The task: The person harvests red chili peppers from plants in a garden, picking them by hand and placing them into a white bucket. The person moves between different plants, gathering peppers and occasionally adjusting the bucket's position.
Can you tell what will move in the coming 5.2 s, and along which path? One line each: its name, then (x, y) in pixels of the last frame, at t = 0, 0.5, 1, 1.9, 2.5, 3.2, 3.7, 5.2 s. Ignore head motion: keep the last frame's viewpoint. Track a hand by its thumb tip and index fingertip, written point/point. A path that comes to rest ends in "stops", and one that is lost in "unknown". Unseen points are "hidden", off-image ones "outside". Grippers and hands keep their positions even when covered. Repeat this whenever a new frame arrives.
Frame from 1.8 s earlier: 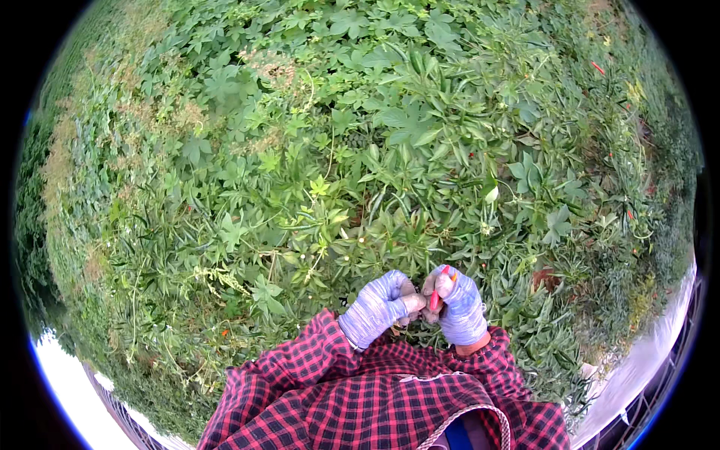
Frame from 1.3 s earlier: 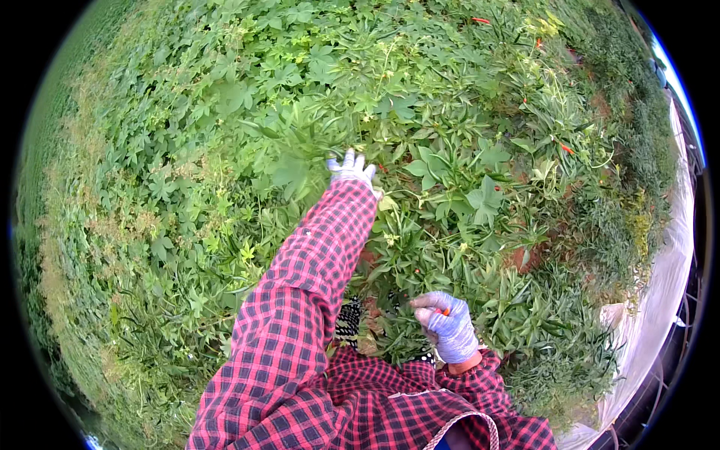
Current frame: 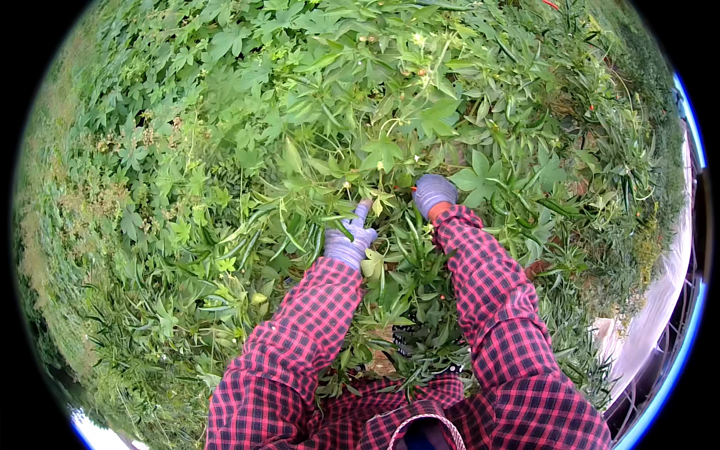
handful of red chili peppers: (414, 189) (421, 193) (435, 203) (462, 222) (467, 224) hidden hidden hidden
left hand: (373, 235)/(364, 200) (364, 229)/(361, 199) (343, 226)/(353, 206) (422, 182)/(419, 168) (382, 163)/(377, 146) (382, 166)/(377, 150) (380, 169)/(373, 156) (393, 179)/(395, 173)
right hand: (420, 191)/(423, 189) (423, 197)/(425, 194) (403, 190)/(406, 192) (475, 201)/(462, 203) (468, 214)/(462, 212) (461, 214)/(450, 214) (456, 215)/(448, 218) (426, 220)/(423, 220)

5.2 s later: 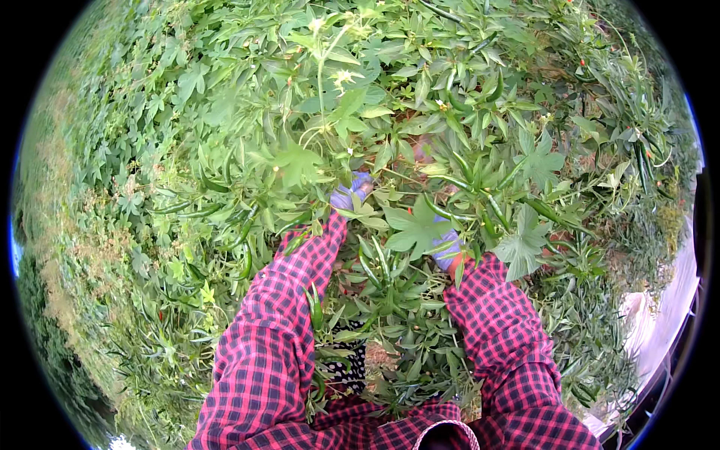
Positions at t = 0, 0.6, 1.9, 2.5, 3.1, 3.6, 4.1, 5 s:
handful of red chili peppers: hidden (455, 358) (620, 166) (590, 158) (606, 357) (485, 417) hidden hidden
orange-red chili pepper: (634, 141) (634, 141) (587, 142) (604, 154) (617, 339) (499, 410) hidden hidden
left hand: (371, 187)/(373, 180) (325, 237)/(328, 218) (581, 130)/(562, 129) (576, 151)/(561, 149) (579, 235)/(572, 208) (411, 375)/(395, 352) (421, 387)/(408, 374) (421, 402)/(420, 391)
right hand: (406, 228)/(404, 228) (451, 337)/(433, 325) (620, 165)/(621, 159) (595, 147)/(590, 154) (619, 345)/(612, 332) (499, 410)/(495, 407) (543, 415)/(548, 406) (450, 253)/(455, 249)

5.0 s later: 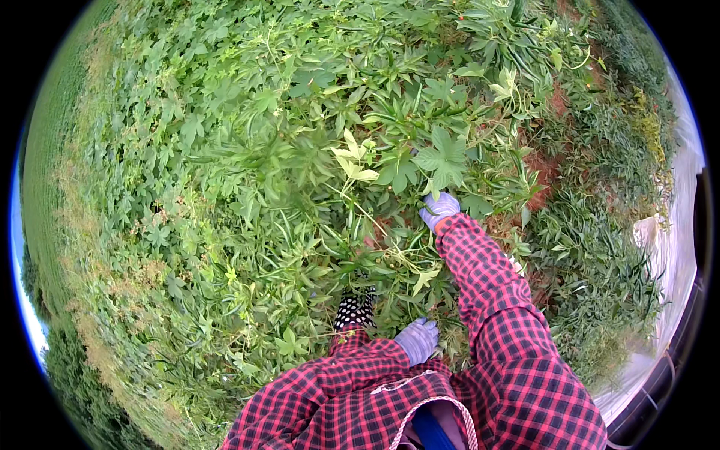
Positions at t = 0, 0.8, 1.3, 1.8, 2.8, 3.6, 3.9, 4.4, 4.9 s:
left hand: (434, 348)/(433, 340) (435, 348)/(429, 341) (432, 346)/(425, 338) (432, 344)/(426, 333) (409, 346)/(403, 340) (466, 321)/(462, 314) (475, 288)/(474, 284) (486, 281)/(489, 272) (474, 277)/(469, 268)
right hand: (424, 207)/(429, 204) (422, 215)/(428, 210) (427, 211)/(434, 204) (420, 192)/(421, 189) (470, 339)/(470, 332) (476, 351)/(475, 348) (482, 295)/(479, 293) (483, 271)/(479, 271) (483, 259)/(485, 261)

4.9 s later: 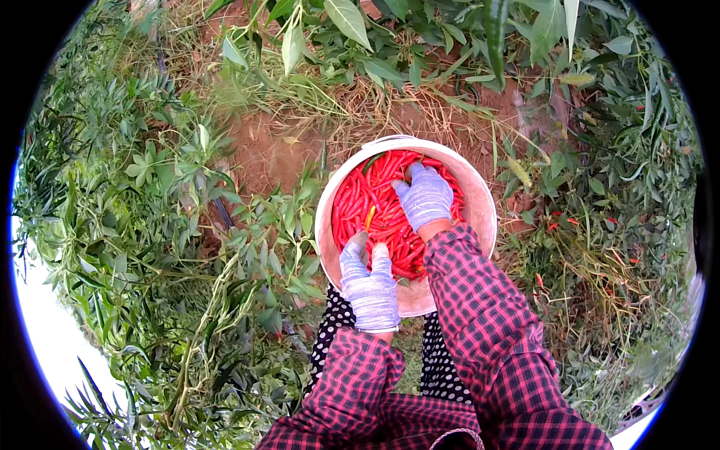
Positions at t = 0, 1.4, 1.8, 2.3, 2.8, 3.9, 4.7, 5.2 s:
white plastic bucket: (405, 225) (405, 225) (405, 225) (405, 225) (405, 225) (406, 227) (444, 243) hidden
left hand: (378, 248)/(363, 238) (397, 240)/(382, 221) (424, 259)/(423, 243) (369, 239)/(358, 226) (366, 238)/(359, 225) (319, 218)/(308, 210) (378, 292)/(371, 276) outside
right hand: (399, 180)/(413, 174) (422, 202)/(421, 203) (499, 202)/(486, 214) (372, 162)/(371, 166) (545, 241)/(538, 232) (462, 235)/(443, 238) (394, 331)/(403, 345) unknown

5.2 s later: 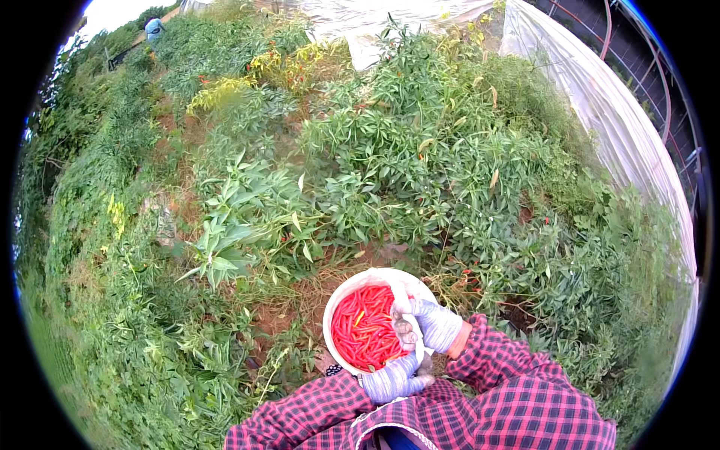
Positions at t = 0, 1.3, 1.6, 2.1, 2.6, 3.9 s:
white plastic bucket: (377, 321) (535, 351) (494, 341) (407, 317) (246, 256) (140, 170)
left hand: (428, 382)/(430, 371) (263, 404)/(263, 399) (235, 405)/(234, 398) (188, 384)/(190, 380) (123, 271)/(127, 269) (140, 180)/(143, 182)
right hand: (399, 307)/(399, 315) (556, 240)/(552, 248) (583, 204)/(568, 200) (438, 157)/(406, 155) (241, 19)/(239, 21) (155, 55)/(166, 51)

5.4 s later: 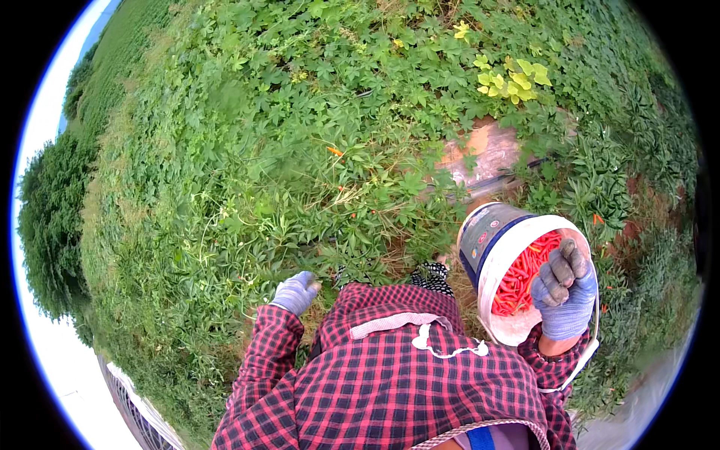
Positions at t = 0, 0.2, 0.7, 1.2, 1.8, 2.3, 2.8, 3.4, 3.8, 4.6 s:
white plastic bucket: (518, 270) (542, 278) (544, 287) (571, 244) (567, 257) (518, 261) (505, 221) (488, 228) (472, 227) (461, 217)
left hand: (319, 285)/(311, 277) (341, 284)/(332, 274) (349, 292)/(340, 281) (377, 297)/(367, 289) (417, 203)/(415, 199) (396, 154)/(391, 145) (387, 168)/(381, 161) (391, 190)/(383, 186) (398, 189)/(394, 187) (386, 161)/(388, 162)
right hand: (580, 254)/(570, 247) (595, 277)/(586, 277) (543, 209)/(538, 208) (559, 236)/(550, 237) (551, 244)/(542, 244) (535, 282)/(529, 278) (519, 248)/(512, 245) (511, 241)/(504, 238) (500, 238)/(492, 235) (481, 219)/(475, 224)

